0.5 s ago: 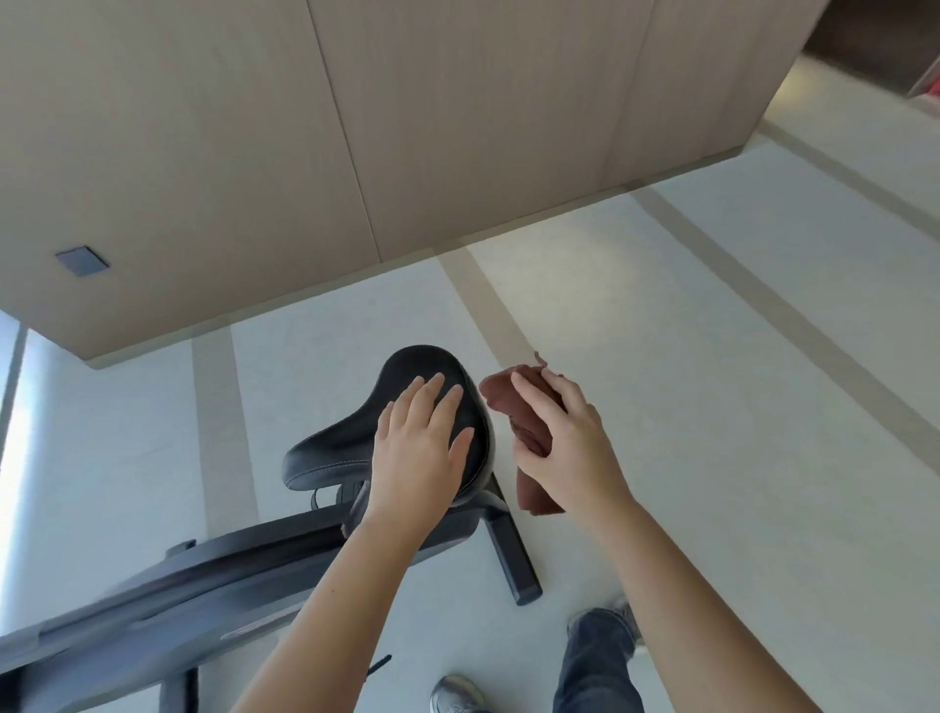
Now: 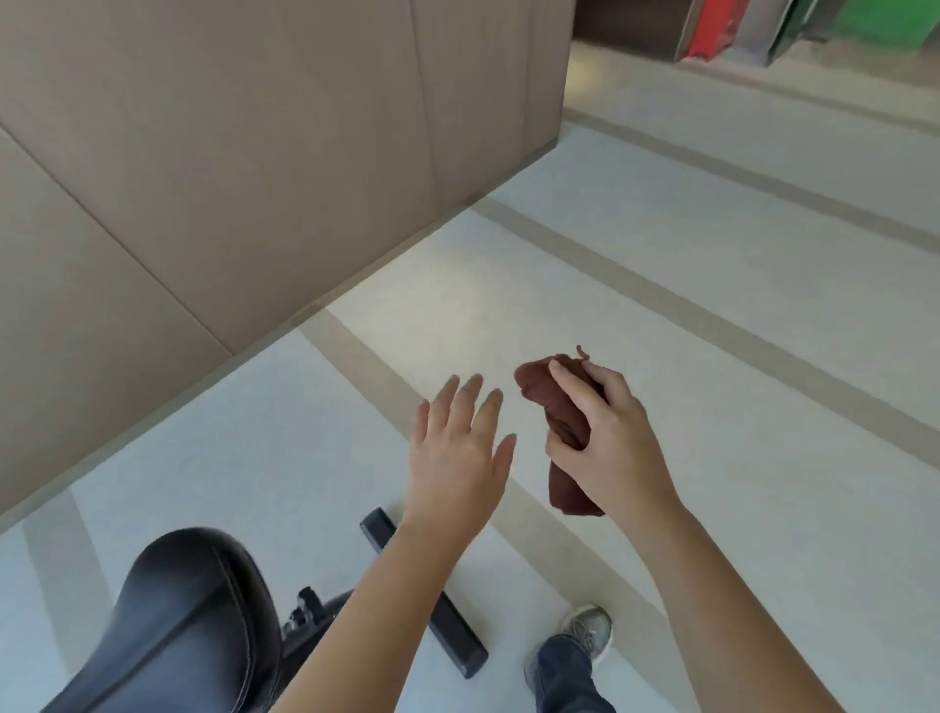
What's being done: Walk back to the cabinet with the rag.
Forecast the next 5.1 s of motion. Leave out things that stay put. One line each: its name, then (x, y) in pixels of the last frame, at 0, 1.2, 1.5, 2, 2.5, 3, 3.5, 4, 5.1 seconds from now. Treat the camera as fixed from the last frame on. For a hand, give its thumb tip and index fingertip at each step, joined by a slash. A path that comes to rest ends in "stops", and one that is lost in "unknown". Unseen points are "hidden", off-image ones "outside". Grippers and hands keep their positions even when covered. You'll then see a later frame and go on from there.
brown rag: (566, 429) outside outside outside outside outside outside outside outside
left hand: (503, 439)/(488, 397) outside outside outside outside outside outside outside outside
right hand: (551, 430)/(552, 361) outside outside outside outside outside outside outside outside

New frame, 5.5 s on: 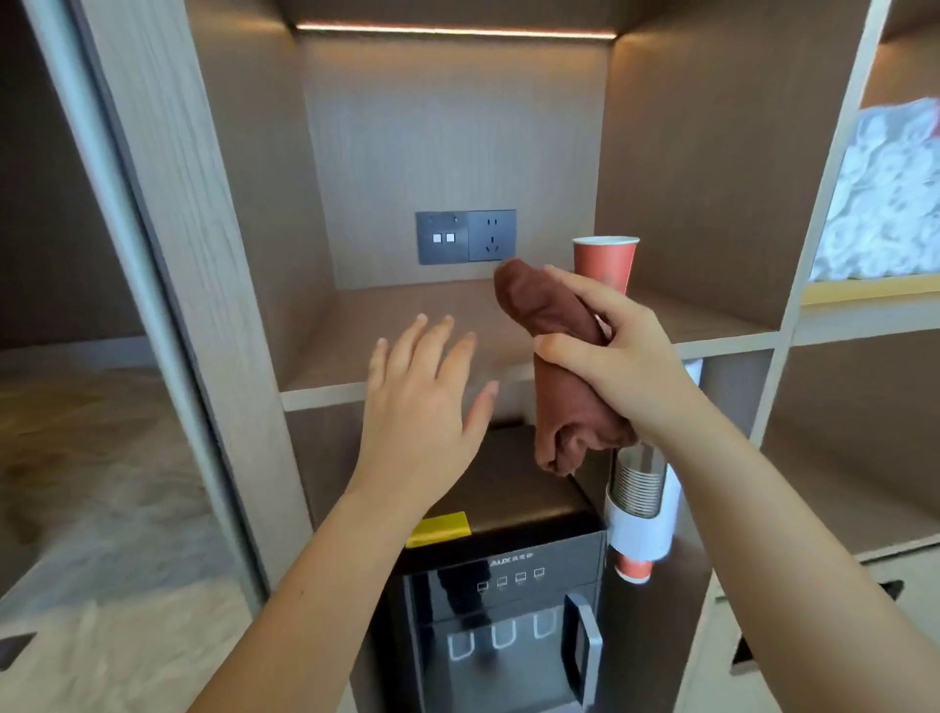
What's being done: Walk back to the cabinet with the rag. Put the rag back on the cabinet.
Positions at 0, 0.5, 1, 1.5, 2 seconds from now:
brown rag: (564, 369) (514, 298) (497, 326) (470, 325) (353, 331)
left hand: (482, 384)/(461, 342) (457, 335)/(432, 317) (452, 336)/(429, 315) (390, 343)/(354, 284) (347, 352)/(289, 289)
right hand: (535, 340)/(533, 264) (481, 273)/(471, 220) (463, 308)/(465, 267) (473, 346)/(463, 296) (348, 351)/(354, 304)

